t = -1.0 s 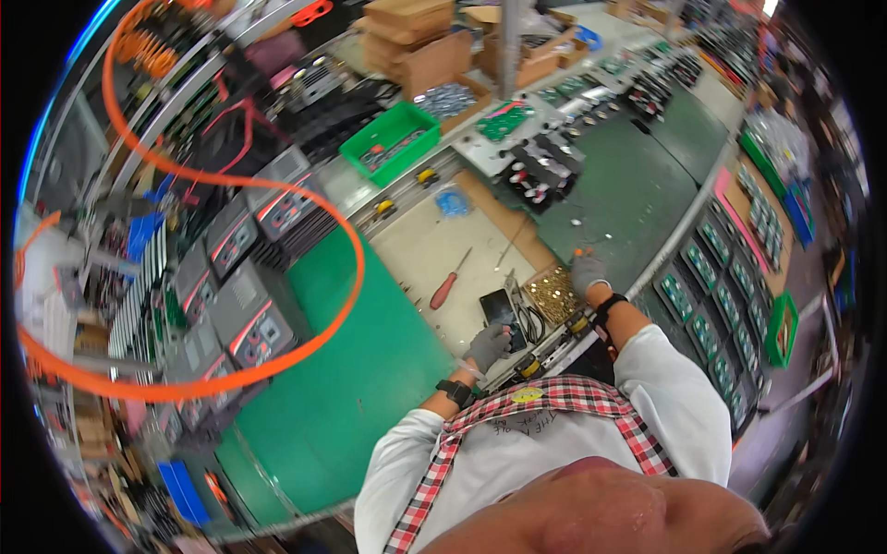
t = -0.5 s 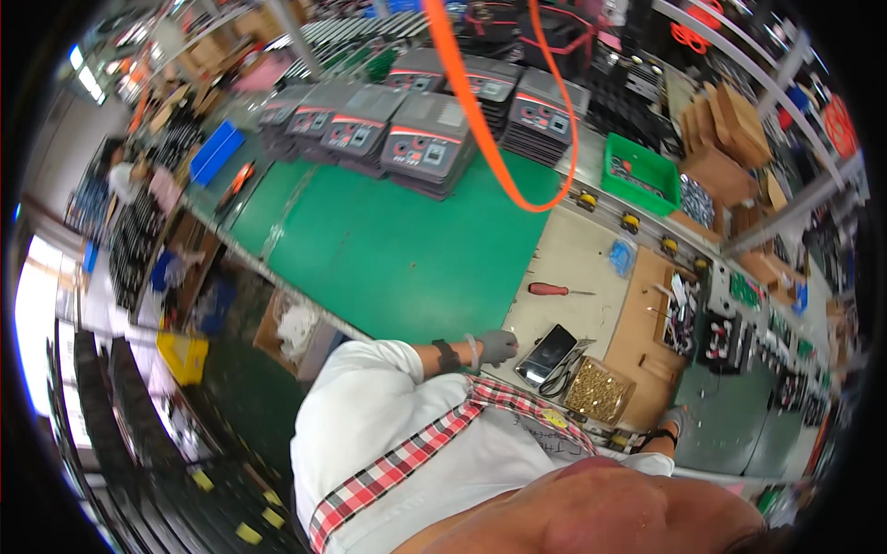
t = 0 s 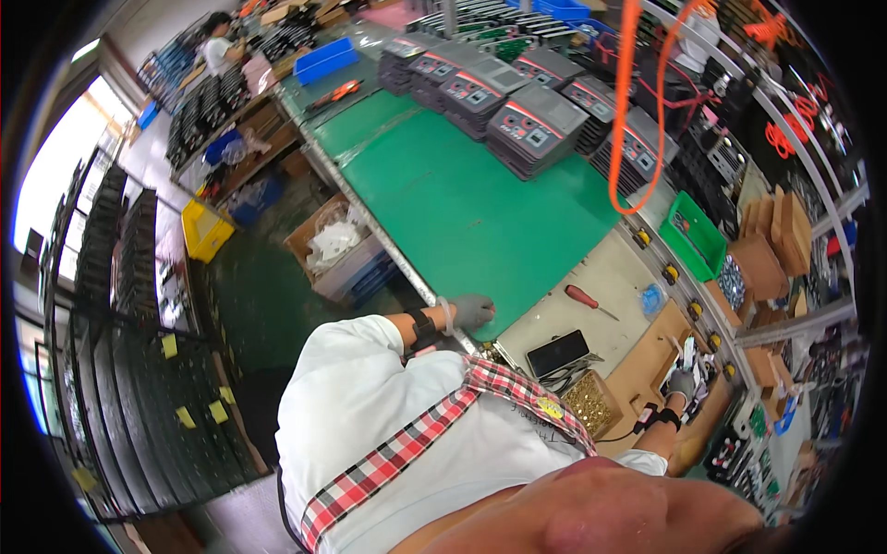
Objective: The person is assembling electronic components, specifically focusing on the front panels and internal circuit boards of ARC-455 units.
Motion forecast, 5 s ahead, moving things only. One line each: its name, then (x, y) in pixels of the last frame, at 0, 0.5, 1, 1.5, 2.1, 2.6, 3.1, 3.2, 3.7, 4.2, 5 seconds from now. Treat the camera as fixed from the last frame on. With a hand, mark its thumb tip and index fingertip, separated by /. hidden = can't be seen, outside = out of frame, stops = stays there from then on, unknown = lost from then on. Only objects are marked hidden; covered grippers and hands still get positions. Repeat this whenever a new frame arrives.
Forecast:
orange electric screwdriver: (337, 94) (337, 94) (337, 94) (337, 94) (337, 94) (337, 94) (352, 82) (355, 83) (362, 110) (326, 62) (326, 62)
empty blue plastic bin: (324, 61) (324, 61) (324, 61) (324, 61) (324, 61) (324, 61) (324, 61) (324, 61) (347, 53) (368, 28) (375, 22)
left hand: (499, 315)/(498, 314) (367, 328)/(366, 324) (297, 343)/(297, 342) (274, 319)/(275, 325) (219, 302)/(222, 305) (220, 236)/(222, 240) (246, 152)/(251, 149) (269, 106)/(274, 111) (327, 73)/(332, 77) (350, 44)/(353, 49) (343, 68)/(349, 61)
right hand: (676, 388)/(679, 391) (520, 283)/(524, 270) (353, 248)/(356, 242) (292, 223)/(295, 219) (246, 222)/(254, 219) (265, 181)/(278, 173) (348, 99)/(365, 96) (353, 102)/(370, 99) (368, 129)/(381, 135) (395, 31)/(407, 27) (450, 24)/(459, 28)

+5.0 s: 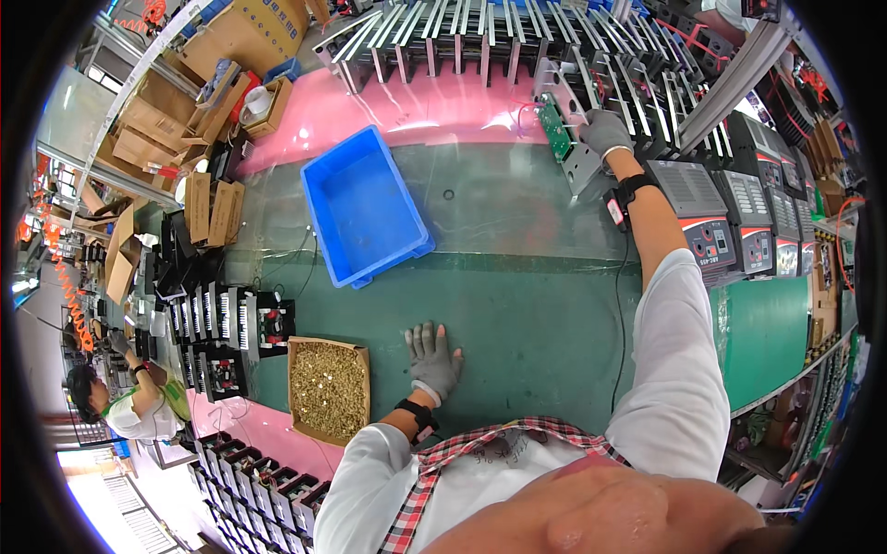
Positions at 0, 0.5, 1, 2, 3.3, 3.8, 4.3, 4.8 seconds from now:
empty blue plastic bin: (364, 206) (364, 206) (364, 206) (364, 206) (364, 206) (364, 206) (364, 206) (380, 216)
metal plate with green circuit board: (564, 133) (532, 221) (474, 366) (448, 357) (424, 372) (395, 337) hidden hidden
metal plate with green circuit board: (593, 105) (561, 167) (521, 334) (552, 338) (449, 362) (444, 363) (436, 374) (429, 376)
left hand: (457, 350)/(439, 326) (456, 338)/(437, 317) (499, 376)/(489, 360) (432, 364)/(435, 360) (465, 362)/(430, 352) (418, 365)/(402, 351) (408, 374)/(413, 354) (402, 384)/(403, 362)
right hand: (581, 121)/(590, 121) (552, 216)/(563, 208) (513, 419)/(519, 405) (567, 376)/(579, 338) (458, 426)/(470, 384) (458, 403)/(455, 378) (446, 278)/(434, 247) (436, 259)/(426, 248)

